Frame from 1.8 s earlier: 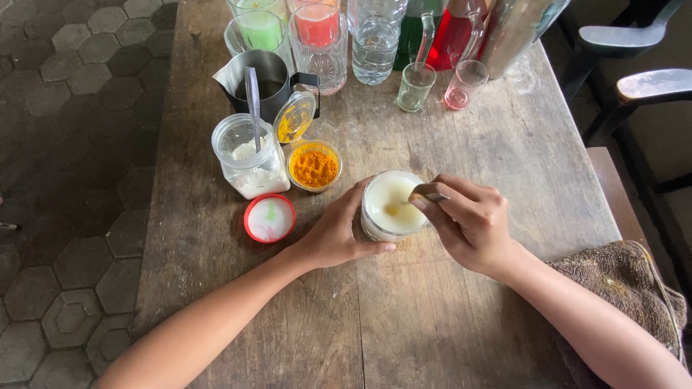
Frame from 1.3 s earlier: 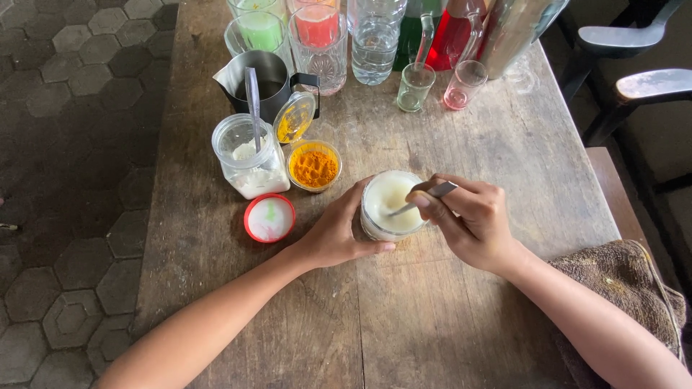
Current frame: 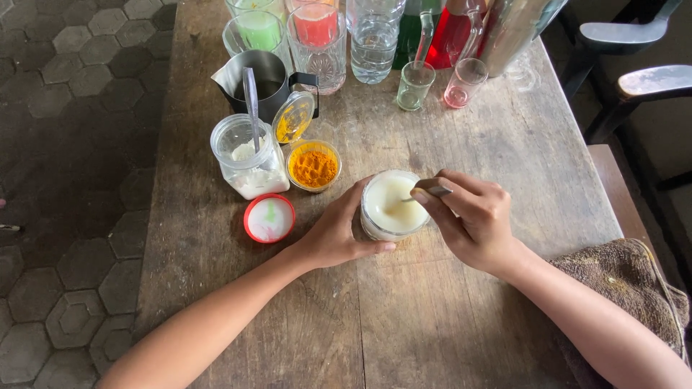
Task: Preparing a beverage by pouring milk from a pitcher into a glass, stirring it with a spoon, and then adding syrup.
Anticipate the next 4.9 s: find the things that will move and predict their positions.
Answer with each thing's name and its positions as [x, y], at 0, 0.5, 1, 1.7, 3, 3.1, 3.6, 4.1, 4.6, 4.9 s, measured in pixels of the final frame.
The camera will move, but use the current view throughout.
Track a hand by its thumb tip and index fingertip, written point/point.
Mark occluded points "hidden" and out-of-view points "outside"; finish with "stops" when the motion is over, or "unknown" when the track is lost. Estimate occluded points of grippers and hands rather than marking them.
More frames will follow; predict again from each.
metal stirring spoon: [419, 196] [421, 206] [417, 212] [422, 203] [419, 209] [413, 203] [419, 195] [423, 204] [415, 208] [419, 209]
right hand: [421, 188]/[423, 207] [416, 200]/[425, 219] [416, 204]/[417, 222] [416, 197]/[436, 224] [420, 199]/[429, 227] [417, 190]/[423, 215] [419, 186]/[425, 208] [420, 189]/[432, 217] [416, 194]/[426, 223] [418, 198]/[431, 229]

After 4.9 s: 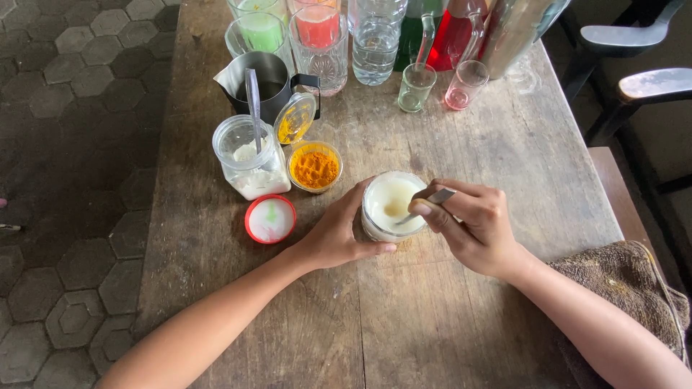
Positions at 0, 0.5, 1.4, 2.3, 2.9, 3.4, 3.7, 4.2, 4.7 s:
metal stirring spoon: [419, 210] [422, 197] [423, 200] [421, 199] [424, 198] [417, 205] [422, 207] [417, 201] [422, 196]
right hand: [419, 198]/[431, 230] [426, 185]/[425, 205] [427, 183]/[429, 213] [426, 193]/[423, 208] [423, 190]/[423, 210] [418, 194]/[421, 215] [419, 197]/[423, 214] [421, 187]/[423, 212] [424, 186]/[427, 208]

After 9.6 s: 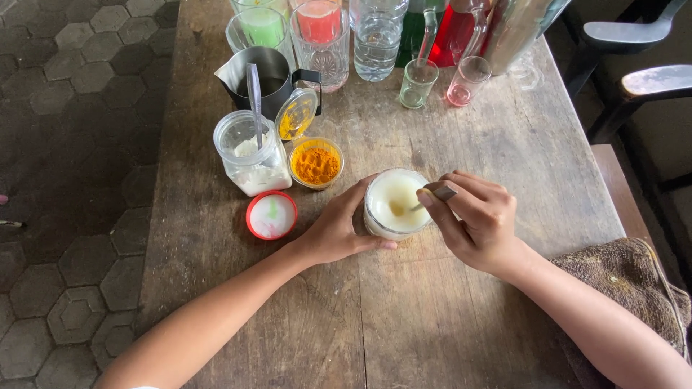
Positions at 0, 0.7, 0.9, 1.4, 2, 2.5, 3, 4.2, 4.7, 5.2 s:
metal stirring spoon: [427, 201] [425, 205] [426, 192] [422, 203] [433, 200] [463, 196] [424, 201] [427, 194] [425, 208] [427, 193]
right hand: [427, 191]/[431, 213] [425, 190]/[431, 213] [430, 181]/[432, 202] [425, 189]/[430, 215] [436, 186]/[439, 214] [492, 186]/[466, 201] [417, 193]/[419, 206] [424, 186]/[429, 207] [424, 199]/[429, 218] [432, 185]/[428, 201]

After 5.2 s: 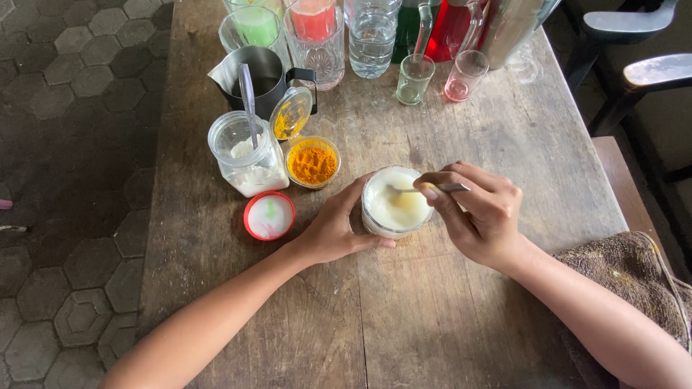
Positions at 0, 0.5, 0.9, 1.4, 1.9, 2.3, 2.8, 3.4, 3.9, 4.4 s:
metal stirring spoon: [423, 190] [423, 203] [421, 207] [421, 194] [423, 200] [422, 201] [427, 188] [424, 191] [427, 197] [423, 192]
right hand: [427, 182]/[425, 198] [421, 193]/[423, 210] [420, 197]/[427, 215] [419, 188]/[423, 205] [420, 190]/[431, 215] [420, 188]/[430, 219] [425, 178]/[424, 197] [429, 178]/[430, 203] stops

